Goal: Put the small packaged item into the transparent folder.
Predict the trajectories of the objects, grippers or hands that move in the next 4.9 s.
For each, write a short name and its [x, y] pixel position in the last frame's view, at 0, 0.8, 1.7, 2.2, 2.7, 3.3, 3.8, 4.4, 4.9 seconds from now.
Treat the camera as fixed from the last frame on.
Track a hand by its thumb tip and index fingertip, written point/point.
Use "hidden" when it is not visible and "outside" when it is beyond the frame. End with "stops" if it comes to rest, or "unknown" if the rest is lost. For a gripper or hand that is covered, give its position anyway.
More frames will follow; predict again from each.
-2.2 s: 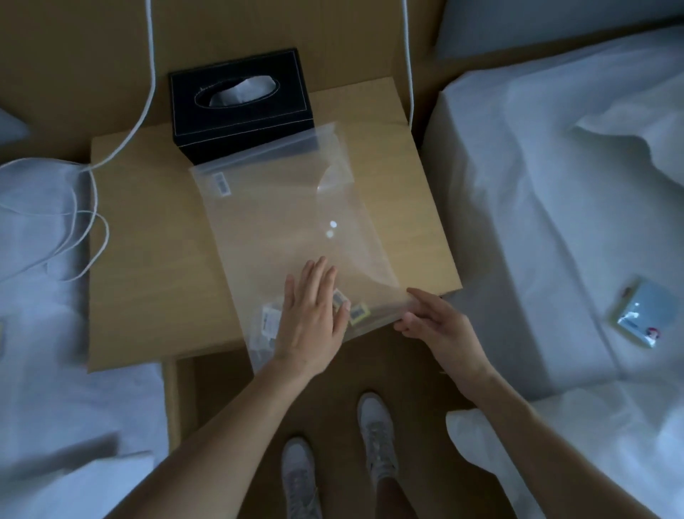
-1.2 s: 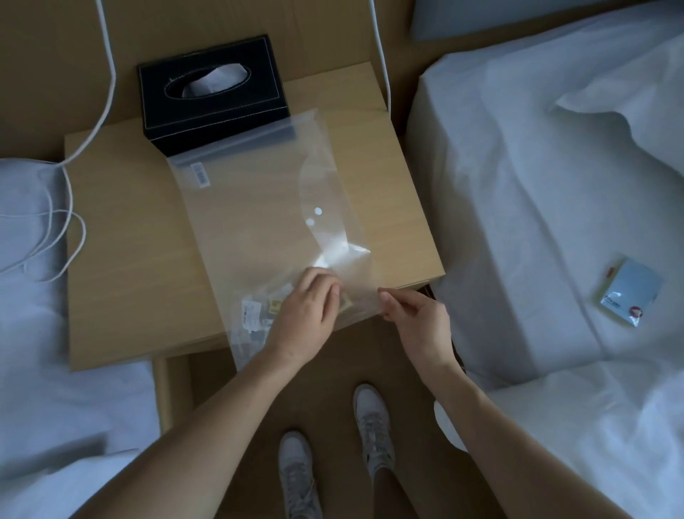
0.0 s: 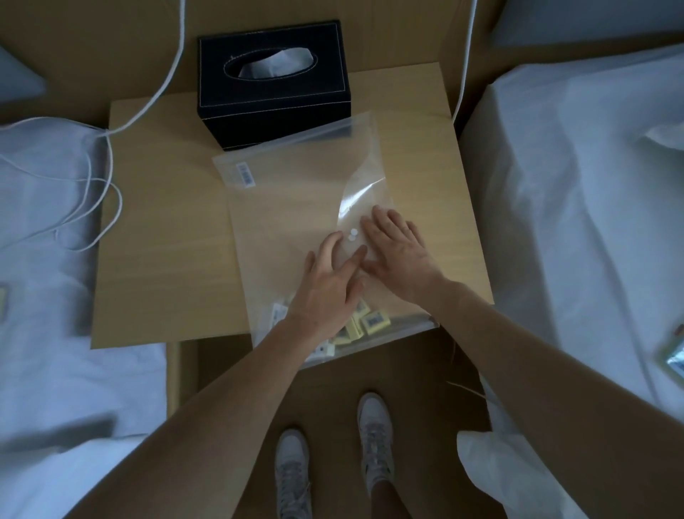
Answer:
transparent folder with erasers: [317, 238] [314, 243] [323, 249] [338, 234] [339, 229] [339, 225] stops
left hand: [364, 271]/[362, 244] [311, 262]/[293, 219] [265, 368]/[249, 327] [285, 328]/[252, 299] [360, 275]/[357, 235] [369, 269]/[364, 230] [369, 268]/[364, 229] [369, 270]/[363, 223] [370, 269]/[364, 229]
right hand: [361, 254]/[365, 211] [359, 271]/[373, 217] [417, 340]/[427, 307] [423, 310]/[440, 297] [390, 260]/[406, 215] [391, 249]/[381, 248] [396, 267]/[379, 242] [387, 283]/[383, 248] [381, 248]/[381, 224]

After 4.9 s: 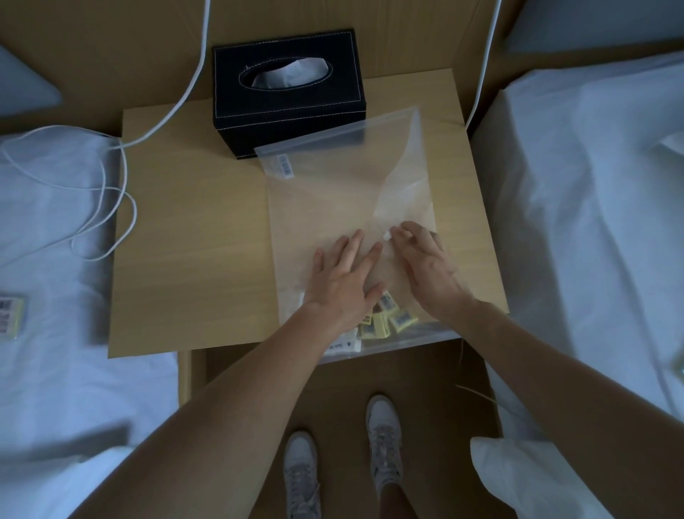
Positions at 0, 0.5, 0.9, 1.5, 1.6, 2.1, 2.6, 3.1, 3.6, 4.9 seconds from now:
transparent folder with erasers: [355, 232] [354, 232] [354, 231] [355, 232] [355, 232] [356, 232] [350, 233] [350, 235] [348, 247] [350, 251]
left hand: [385, 278]/[378, 238] [385, 279]/[378, 239] [385, 280]/[377, 239] [384, 279]/[375, 238] [384, 280]/[376, 238] [384, 279]/[377, 239] [382, 277]/[374, 238] [380, 277]/[372, 237] [382, 287]/[370, 243] [315, 294]/[307, 252]
right hand: [396, 258]/[394, 233] [399, 266]/[392, 236] [400, 266]/[391, 236] [394, 279]/[390, 232] [396, 278]/[391, 232] [412, 286]/[400, 244] [410, 274]/[391, 237] [401, 279]/[387, 243] [386, 284]/[388, 237] [434, 332]/[475, 315]

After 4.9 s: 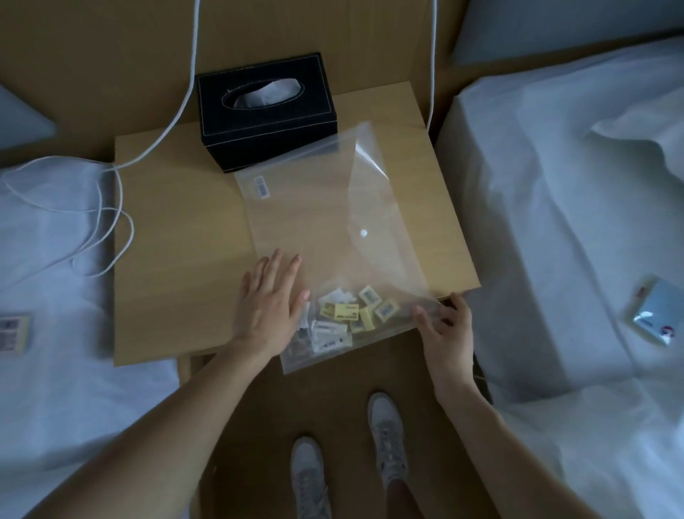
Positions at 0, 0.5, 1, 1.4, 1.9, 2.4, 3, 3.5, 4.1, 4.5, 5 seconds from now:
transparent folder with erasers: [333, 244] [328, 247] [338, 244] [337, 245] [351, 251] [365, 203] hidden hidden hidden hidden outside
left hand: [305, 285]/[295, 248] [314, 302]/[302, 263] [276, 260]/[249, 222] [259, 218]/[230, 178] [246, 216]/[244, 226] [143, 223]/[148, 240] unknown
right hand: [415, 307]/[451, 291] [384, 310]/[368, 312] [405, 301]/[397, 310] [382, 312]/[371, 313] [424, 306]/[413, 307] [588, 263]/[565, 263] unknown

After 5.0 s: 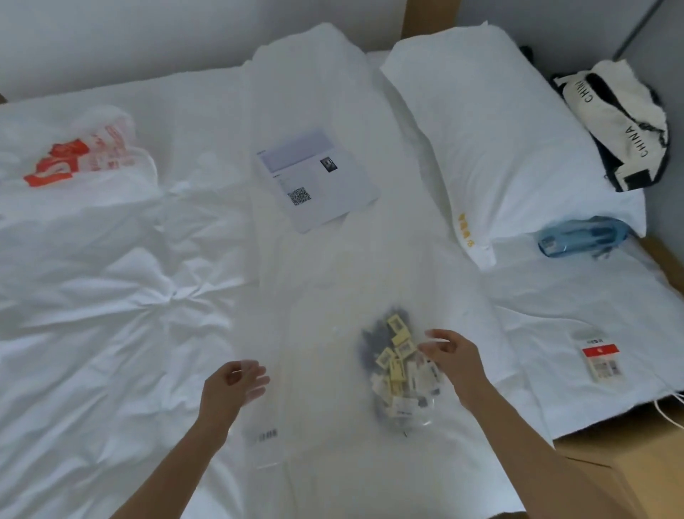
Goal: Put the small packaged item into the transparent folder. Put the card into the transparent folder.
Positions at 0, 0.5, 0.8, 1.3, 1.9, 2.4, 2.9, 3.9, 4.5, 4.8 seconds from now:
transparent folder with erasers: [337, 369] [341, 370] [362, 372] [362, 372] hidden hidden hidden hidden hidden hidden
left hand: [257, 370]/[257, 368] [261, 371]/[240, 349] [296, 334]/[263, 287] [559, 414]/[553, 334] unknown
right hand: [420, 349]/[424, 336] [432, 347]/[440, 330] [507, 370]/[517, 348] outside unknown

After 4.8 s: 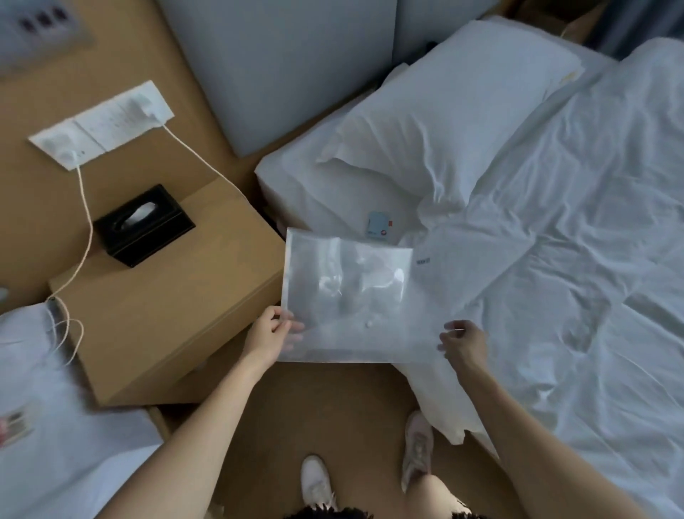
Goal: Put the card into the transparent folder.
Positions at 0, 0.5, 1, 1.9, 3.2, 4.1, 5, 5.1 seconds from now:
transparent snap folder without erasers: [363, 303] [282, 379] [289, 390] [295, 385] [301, 383] stops
left hand: [286, 319]/[293, 319] [211, 433]/[216, 426] [264, 442]/[264, 440] [263, 418]/[265, 411] [288, 413]/[287, 400] [308, 419]/[311, 402] [299, 409]/[305, 400] [300, 404]/[305, 395]
right hand: [445, 337]/[445, 330] [357, 367]/[356, 360] [329, 367]/[328, 362] [321, 370]/[309, 359] [310, 394]/[309, 396] [336, 415]/[325, 417] stops

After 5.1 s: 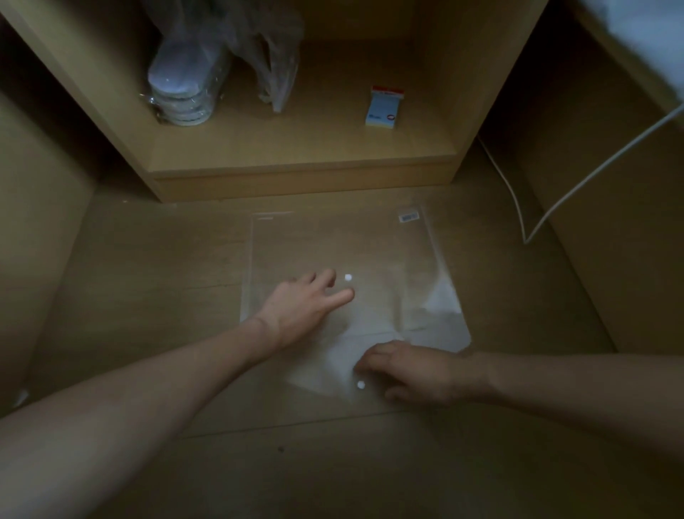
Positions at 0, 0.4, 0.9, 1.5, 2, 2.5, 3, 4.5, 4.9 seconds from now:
transparent snap folder without erasers: [349, 284] [343, 276] [346, 292] [314, 332] [305, 306] [285, 285] [285, 263] [286, 287] [284, 294]
blue sticky note pack with red header: [384, 108] [384, 108] [384, 108] [384, 108] [384, 108] [384, 108] [381, 102] [300, 293] [288, 305]
left hand: [321, 302]/[342, 294] [311, 290]/[330, 270] [303, 285]/[336, 268] [327, 373]/[335, 336] [340, 308]/[324, 292] [316, 264]/[310, 237] [315, 256]/[305, 224] [302, 276]/[291, 252] [301, 284]/[290, 260]
right hand: [383, 388]/[353, 363] [389, 379]/[368, 345] [397, 372]/[376, 344] [434, 350]/[395, 322] [392, 302]/[377, 275] [375, 286]/[363, 259] [357, 129]/[365, 111] [333, 306]/[310, 287] [329, 287]/[321, 272]

